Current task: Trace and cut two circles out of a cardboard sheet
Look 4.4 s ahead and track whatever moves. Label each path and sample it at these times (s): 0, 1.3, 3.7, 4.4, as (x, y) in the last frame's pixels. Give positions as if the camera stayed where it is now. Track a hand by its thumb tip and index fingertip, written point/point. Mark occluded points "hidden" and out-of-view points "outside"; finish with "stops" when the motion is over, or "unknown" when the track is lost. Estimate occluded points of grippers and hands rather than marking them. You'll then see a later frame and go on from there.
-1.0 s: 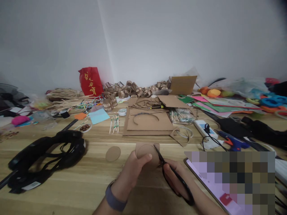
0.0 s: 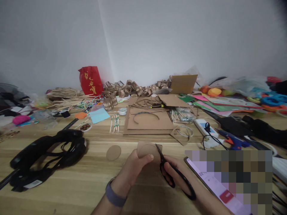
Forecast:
brown cardboard piece: (149, 153) (148, 153) (134, 145) (157, 170)
black scissors: (170, 168) (170, 170) hidden (182, 165)
left hand: (154, 155)/(152, 150) (152, 156)/(150, 148) (136, 137)/(133, 137) (162, 160)/(163, 156)

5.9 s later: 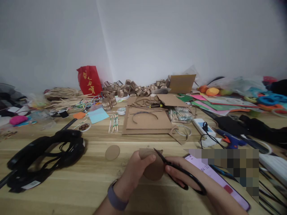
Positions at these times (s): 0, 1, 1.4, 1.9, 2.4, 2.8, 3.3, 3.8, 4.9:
brown cardboard piece: (153, 165) (152, 165) (152, 165) (151, 166) (151, 166) (151, 167) (151, 167) (151, 168) (147, 155)
black scissors: (175, 170) (174, 170) (174, 170) (174, 171) (175, 172) (175, 172) (176, 172) (176, 172) (169, 170)
left hand: (155, 156)/(152, 152) (154, 156)/(150, 152) (154, 156)/(150, 152) (155, 157)/(155, 153) (155, 158)/(155, 154) (154, 159)/(155, 157) (154, 160)/(154, 157) (154, 160)/(154, 155) (154, 151)/(152, 147)
right hand: (164, 166)/(169, 175) (163, 165)/(169, 175) (162, 165)/(168, 175) (162, 166)/(171, 175) (161, 166)/(170, 177) (163, 167)/(170, 179) (164, 166)/(168, 178) (164, 167)/(169, 178) (155, 164)/(161, 171)

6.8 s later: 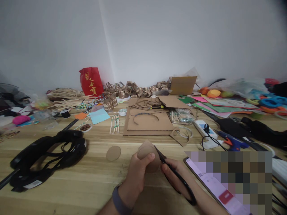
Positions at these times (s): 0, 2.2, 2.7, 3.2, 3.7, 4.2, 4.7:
brown cardboard piece: (149, 156) (147, 154) (148, 156) (150, 157) (148, 156) (154, 165) (142, 152)
black scissors: (173, 172) hidden (171, 170) (173, 170) (182, 161) (177, 162) (176, 171)
left hand: (156, 155)/(154, 151) (155, 154)/(153, 150) (155, 153)/(154, 149) (156, 154)/(154, 150) (153, 150)/(151, 147) (162, 161)/(161, 156) (147, 146)/(144, 143)

